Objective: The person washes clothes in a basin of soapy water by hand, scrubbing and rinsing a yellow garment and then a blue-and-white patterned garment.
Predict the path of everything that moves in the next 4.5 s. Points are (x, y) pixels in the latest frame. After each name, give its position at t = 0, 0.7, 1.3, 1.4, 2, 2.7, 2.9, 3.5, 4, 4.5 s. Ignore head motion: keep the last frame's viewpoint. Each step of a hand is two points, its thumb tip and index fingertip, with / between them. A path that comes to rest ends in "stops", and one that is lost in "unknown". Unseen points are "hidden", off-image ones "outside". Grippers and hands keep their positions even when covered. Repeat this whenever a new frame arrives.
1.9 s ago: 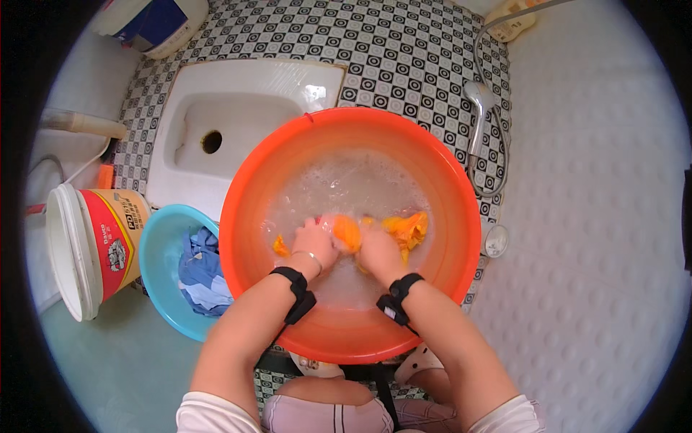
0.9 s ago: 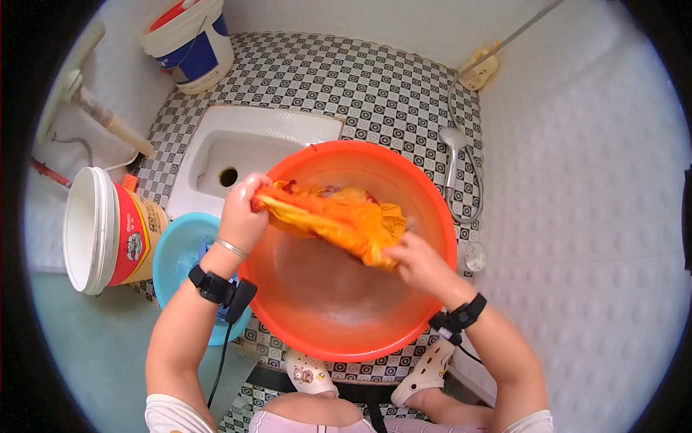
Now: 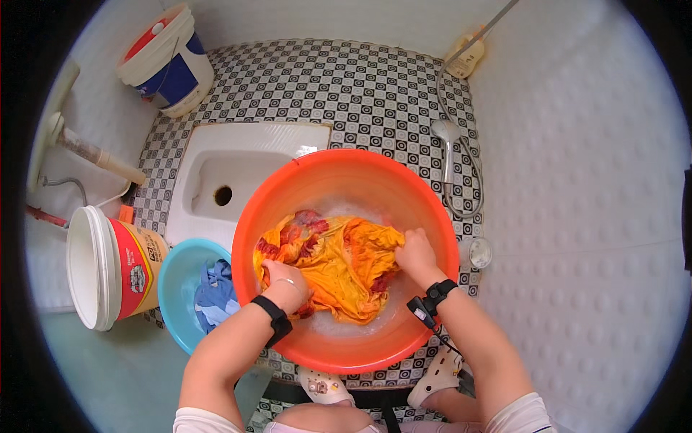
yellow-orange garment: (330, 262) (312, 256) (341, 269) (341, 284) (349, 234) (354, 263) (348, 267) (325, 265) (354, 261) (334, 267)
left hand: (311, 292)/(291, 276) (320, 244)/(338, 251) (334, 295)/(339, 275) (323, 273)/(318, 251) (289, 224)/(291, 212) (321, 299)/(317, 295) (335, 304)/(321, 272) (315, 256)/(338, 255) (325, 256)/(320, 255) (355, 301)/(348, 270)
right hand: (400, 250)/(404, 238) (321, 278)/(321, 265) (358, 264)/(363, 240) (370, 275)/(372, 260) (429, 175)/(428, 155) (406, 308)/(409, 291) (384, 262)/(401, 231) (320, 282)/(327, 265) (380, 235)/(398, 238) (363, 298)/(355, 266)

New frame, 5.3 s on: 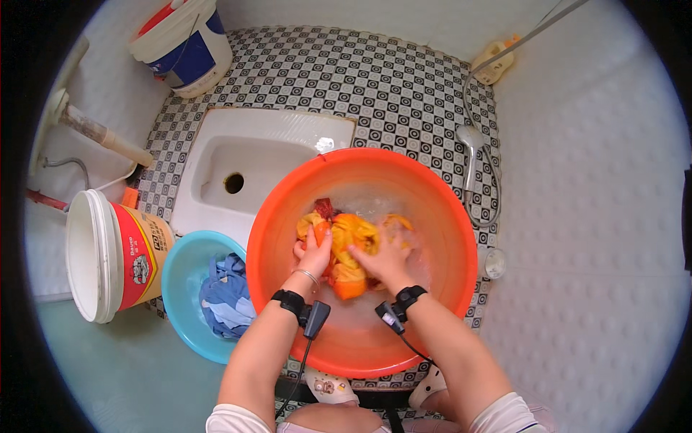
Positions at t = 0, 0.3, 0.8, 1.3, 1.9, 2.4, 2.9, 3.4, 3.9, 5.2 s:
yellow-orange garment: (348, 247) (339, 263) (371, 265) (378, 255) (374, 270) (397, 247) (407, 205) (352, 238) (340, 249) (350, 256)
left hand: (329, 232)/(309, 227) (330, 235)/(336, 233) (361, 235)/(350, 223) (362, 273)/(348, 257) (335, 261)/(336, 250) (386, 267)/(374, 245) (297, 210)/(292, 213) (264, 210)/(269, 205) (357, 287)/(356, 264) (336, 247)/(323, 243)
right hand: (355, 250)/(381, 224) (343, 276)/(345, 260) (394, 273)/(394, 264) (397, 241)/(412, 221) (392, 247)/(386, 237) (428, 158)/(422, 156) (539, 108)/(527, 104) (435, 208)/(437, 215) (382, 257)/(389, 234) (404, 231)/(409, 218)

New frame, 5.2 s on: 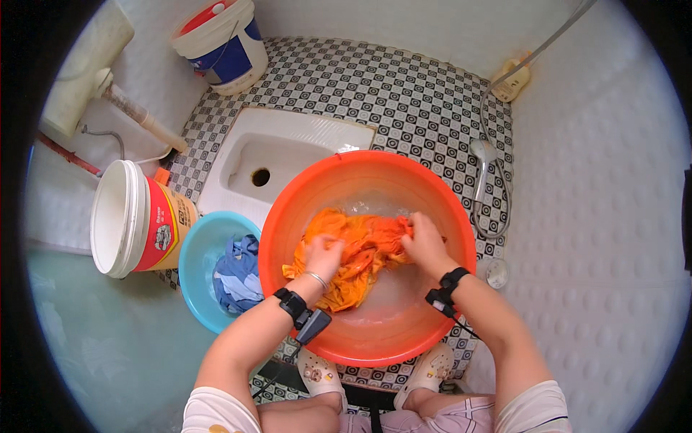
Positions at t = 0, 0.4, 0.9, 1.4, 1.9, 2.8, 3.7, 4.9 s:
yellow-orange garment: (351, 251) (337, 255) (343, 262) (349, 259) (362, 279) (347, 269) (348, 268) (357, 245)
left hand: (339, 240)/(328, 237) (317, 235)/(343, 249) (339, 244)/(349, 247) (323, 252)/(308, 230) (337, 276)/(330, 264) (300, 271)/(300, 255) (342, 275)/(333, 251) (350, 238)/(338, 236)
right hand: (404, 231)/(411, 221) (345, 263)/(348, 240) (351, 271)/(347, 259) (374, 285)/(373, 242) (380, 258)/(376, 246) (386, 278)/(387, 263) (369, 288)/(354, 252) (364, 236)/(382, 219)

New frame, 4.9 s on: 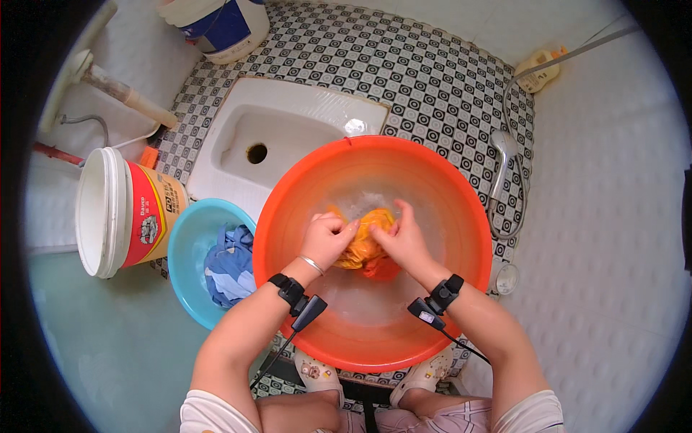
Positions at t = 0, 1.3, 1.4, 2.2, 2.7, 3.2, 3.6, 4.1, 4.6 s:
yellow-orange garment: (365, 240) (373, 221) (374, 215) (369, 238) (351, 245) (357, 250) (352, 264) (362, 288) (364, 279)
left hand: (358, 233)/(344, 228) (357, 233)/(356, 201) (357, 228)/(360, 193) (329, 242)/(317, 213) (329, 221)/(359, 229) (338, 249)/(323, 239) (351, 237)/(345, 233) (370, 303)/(365, 272) (368, 295)/(361, 266)
right hand: (374, 232)/(393, 211) (390, 232)/(390, 213) (395, 226)/(395, 207) (423, 223)/(439, 215) (341, 279)/(344, 264) (408, 240)/(424, 227) (367, 256)/(364, 239) (368, 333)/(365, 282) (373, 300)/(364, 276)

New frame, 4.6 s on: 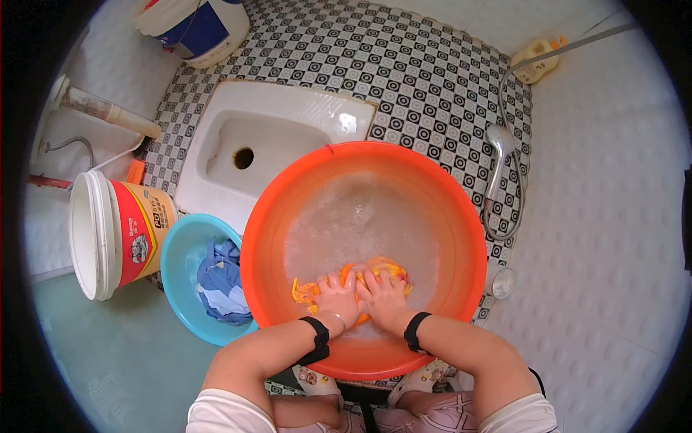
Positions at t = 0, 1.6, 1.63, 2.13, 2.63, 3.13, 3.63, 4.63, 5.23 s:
yellow-orange garment: (355, 284) (358, 276) (357, 276) (359, 274) (350, 233) (357, 263) (352, 253) (350, 258) (355, 246)
left hand: (360, 300)/(351, 271) (356, 292)/(340, 255) (363, 300)/(344, 258) (355, 286)/(338, 250) (304, 247)/(293, 233) (338, 275)/(339, 268) (357, 300)/(360, 253) (342, 228)/(339, 217) (330, 231)/(328, 223)
right hand: (365, 305)/(355, 281) (368, 305)/(359, 270) (368, 306)/(359, 271) (369, 270)/(350, 248) (393, 222)/(389, 203) (375, 293)/(377, 276) (362, 300)/(373, 257) (368, 260)/(377, 238) (406, 258)/(406, 239)

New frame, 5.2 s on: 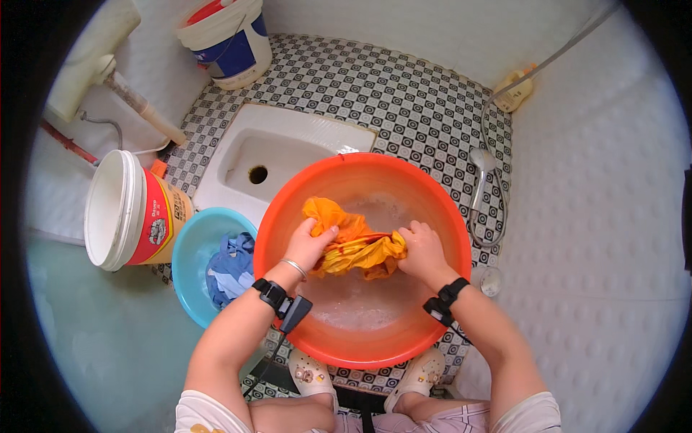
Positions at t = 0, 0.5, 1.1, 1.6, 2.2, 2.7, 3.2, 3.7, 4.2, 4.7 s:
yellow-orange garment: (355, 244) (355, 273) (357, 253) (325, 272) (348, 256) (345, 262) (359, 260) (349, 250) (360, 263) (359, 260)
left hand: (334, 228)/(332, 224) (335, 271)/(346, 243) (320, 262)/(320, 256) (325, 236)/(338, 241) (335, 227)/(334, 226) (356, 303)/(353, 298) (341, 278)/(338, 257) (278, 219)/(273, 216) (302, 265)/(309, 250) (299, 238)/(307, 233)
right hand: (399, 256)/(399, 239) (388, 270)/(398, 252) (409, 244)/(419, 222) (338, 269)/(343, 265) (382, 240)/(393, 234) (372, 288)/(355, 271) (400, 249)/(403, 241) (416, 255)/(420, 243) (414, 286)/(415, 270) (425, 270)/(422, 240)

